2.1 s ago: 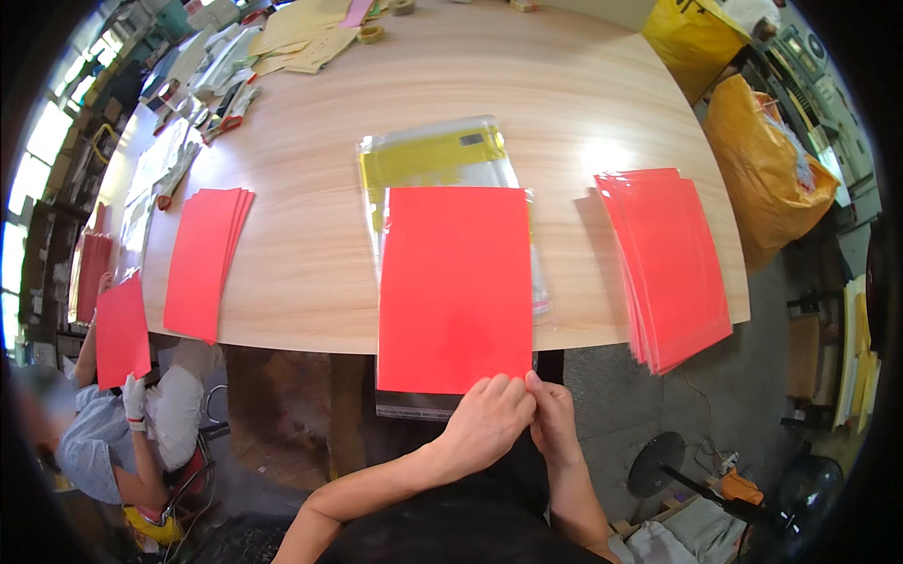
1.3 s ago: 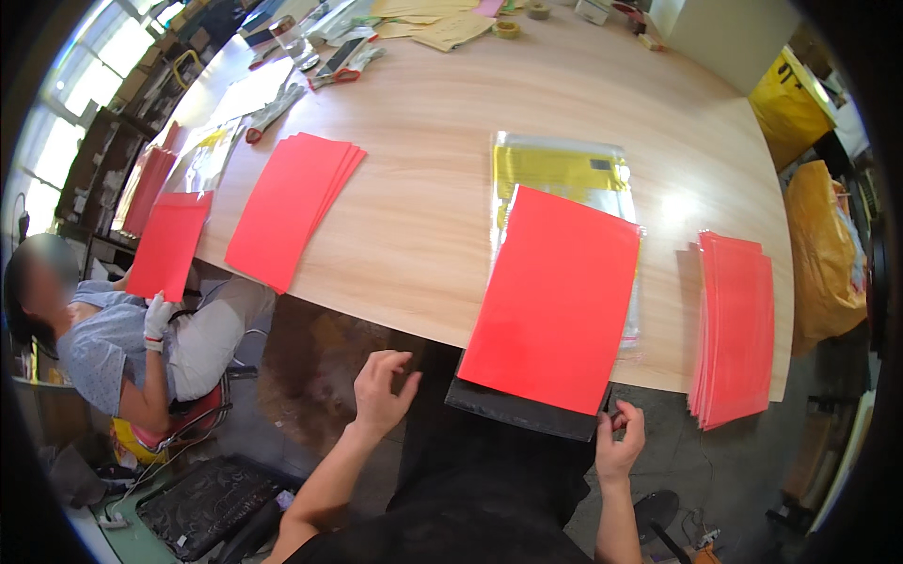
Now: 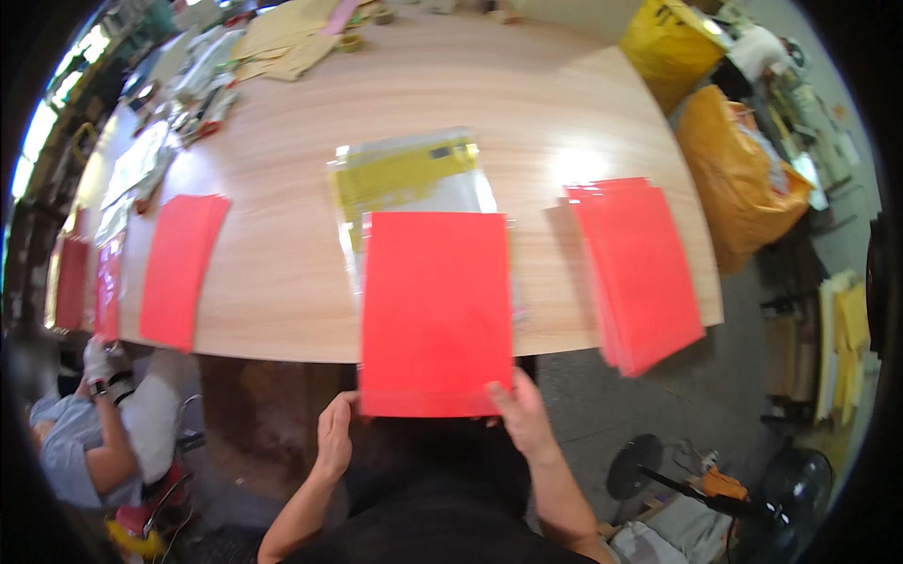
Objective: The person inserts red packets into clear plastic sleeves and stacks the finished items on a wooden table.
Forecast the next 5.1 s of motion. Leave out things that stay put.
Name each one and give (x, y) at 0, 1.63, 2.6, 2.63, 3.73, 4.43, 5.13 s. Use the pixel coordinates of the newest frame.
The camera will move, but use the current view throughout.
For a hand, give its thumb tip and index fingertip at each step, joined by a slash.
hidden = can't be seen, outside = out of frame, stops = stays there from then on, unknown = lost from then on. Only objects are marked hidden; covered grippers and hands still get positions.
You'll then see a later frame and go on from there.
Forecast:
red packet in clear sleeve: (436, 313) (640, 273) stops
flat red packet: (178, 268) (178, 268) (237, 303) (252, 306) (476, 429) (496, 390) (485, 377)
clear plastic sleeve: (413, 195) (413, 195) (413, 195) (413, 195) (415, 233) (418, 229) (410, 228)
left hand: (344, 397)/(368, 403) (195, 358)/(174, 344) (283, 359)/(276, 359) (298, 362)/(290, 362) (395, 322)/(395, 304) (363, 306)/(348, 286) (380, 340)/(391, 311)
right hand: (491, 381)/(485, 374) (709, 354)/(713, 345) (337, 441)/(347, 390) (328, 440)/(342, 390) (564, 466)/(551, 441) (556, 461)/(548, 431) (529, 463)/(529, 437)

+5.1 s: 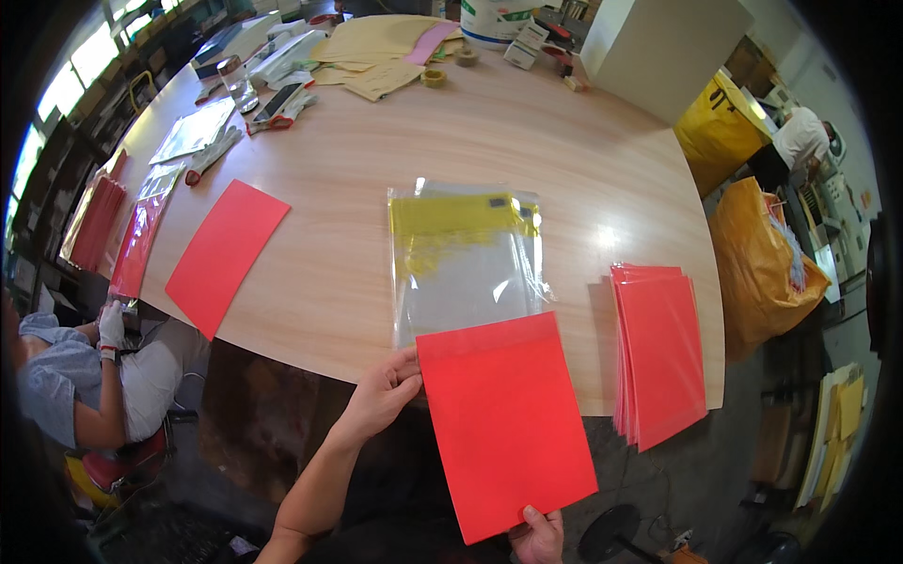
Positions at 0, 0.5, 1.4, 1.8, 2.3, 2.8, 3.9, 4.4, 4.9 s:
flat red packet: (505, 426) (504, 422) (480, 410) (478, 338) (476, 337) (472, 336) (472, 338) stops
clear plastic sleeve: (468, 276) (469, 283) (465, 328) (467, 339) (467, 343) (467, 341) (466, 345) (466, 351) (477, 349)
left hand: (421, 374)/(436, 349) (469, 405)/(468, 376) (474, 452)/(481, 440) (447, 447)/(456, 444) (506, 460)/(508, 452) (518, 452)/(514, 448) (513, 461)/(511, 449) (457, 484)/(455, 478) (324, 420)/(328, 415)
right hand: (526, 511)/(531, 487) (519, 518)/(524, 491) (485, 489)/(465, 485) (485, 442)/(461, 437) (553, 441)/(522, 444) (560, 429)/(520, 450) (550, 439)/(504, 463) (521, 420)/(502, 436) (542, 426)/(528, 430)

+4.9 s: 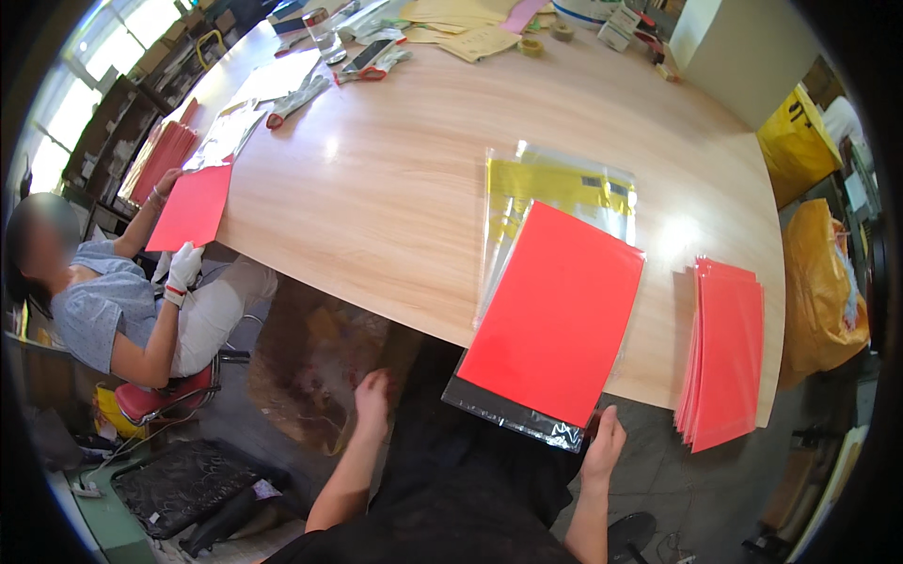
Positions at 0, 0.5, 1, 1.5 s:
flat red packet: (556, 313) (557, 319) (554, 326) (694, 338)
clear plastic sleeve: (552, 321) (557, 319) (554, 326) (694, 338)
left hand: (382, 375)/(387, 369) (467, 387)/(453, 379) (493, 383)/(514, 392) (604, 442)/(607, 431)
right hand: (606, 409)/(591, 411) (575, 431)/(587, 425) (573, 411)/(569, 404) (710, 431)/(731, 413)

